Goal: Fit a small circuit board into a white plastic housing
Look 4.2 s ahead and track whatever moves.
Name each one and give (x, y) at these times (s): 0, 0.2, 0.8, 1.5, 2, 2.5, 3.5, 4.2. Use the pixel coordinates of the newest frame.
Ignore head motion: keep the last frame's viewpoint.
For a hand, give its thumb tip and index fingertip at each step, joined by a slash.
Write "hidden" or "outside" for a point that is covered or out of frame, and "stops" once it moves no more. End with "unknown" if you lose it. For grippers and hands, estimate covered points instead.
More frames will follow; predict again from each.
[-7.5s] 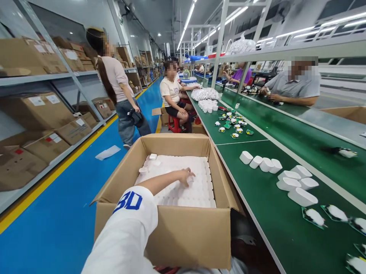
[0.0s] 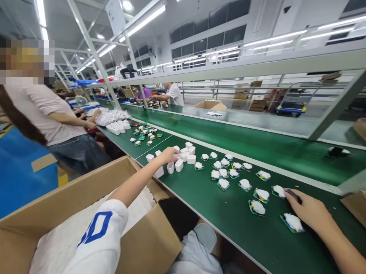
white plastic housing: (177, 155) (178, 148) (246, 181) (246, 178) (243, 179) (245, 179) (252, 191) (253, 189)
small green circuit board: (278, 191) (278, 191) (280, 190) (286, 175) (261, 189) (265, 187) (274, 188) (277, 185)
black tweezers: hidden hidden hidden (293, 179) (269, 197) (287, 199) (293, 199) (301, 203)
left hand: (178, 157)/(179, 155) (185, 152)/(185, 147) (254, 185)/(254, 172) (266, 187)/(254, 177) (262, 188)/(251, 176) (261, 196)/(252, 177) (267, 211)/(258, 190) (263, 201)/(265, 185)

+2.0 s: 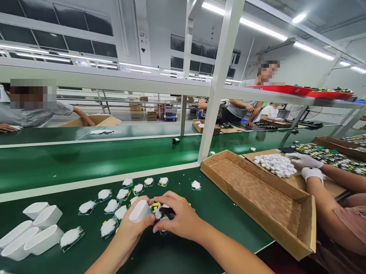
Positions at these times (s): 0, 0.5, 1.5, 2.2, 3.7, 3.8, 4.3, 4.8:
white plastic housing: (140, 211) (142, 209) (153, 216) (154, 212) (157, 225) (157, 225) (157, 221) (155, 214)
small green circuit board: (157, 211) (157, 208) (163, 205) (165, 199) (159, 220) (159, 221) (160, 218) (155, 213)
black tweezers: (167, 211) (176, 203) (178, 201) (183, 201) (176, 226) (176, 227) (175, 214) (184, 178)
left hand: (157, 209)/(150, 197) (158, 220)/(149, 199) (168, 230)/(159, 209) (165, 218)/(163, 197) (169, 229)/(169, 216) (168, 230)/(169, 215) (165, 223)/(166, 211) (165, 221)/(161, 201)
right hand: (152, 227)/(151, 197) (162, 215)/(159, 196) (166, 208)/(164, 197) (168, 207)/(168, 186) (167, 226)/(156, 210) (167, 226)/(156, 212) (156, 225)/(154, 204) (178, 177)/(180, 186)

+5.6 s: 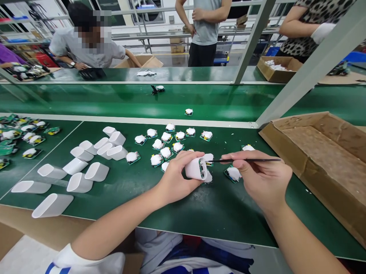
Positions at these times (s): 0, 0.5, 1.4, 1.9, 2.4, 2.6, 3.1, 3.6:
small green circuit board: (202, 169) (202, 170) (201, 168) (194, 163) (194, 171) (194, 166) (195, 170) (196, 168)
black tweezers: (243, 160) (240, 166) (244, 169) (249, 168) (269, 170) (209, 165) (208, 168) (204, 165)
left hand: (203, 177)/(206, 155) (202, 177)/(206, 158) (198, 173)/(203, 158) (205, 174)/(198, 152) (209, 179)/(196, 167) (202, 167)/(201, 159) (196, 168)/(202, 164) (195, 167)/(201, 163)
right hand: (230, 155)/(227, 159) (226, 163)/(225, 167) (226, 165)/(226, 166) (237, 168)/(240, 165) (244, 163)/(232, 163) (220, 166)/(206, 160) (213, 166)/(204, 167) (218, 165)/(205, 167)

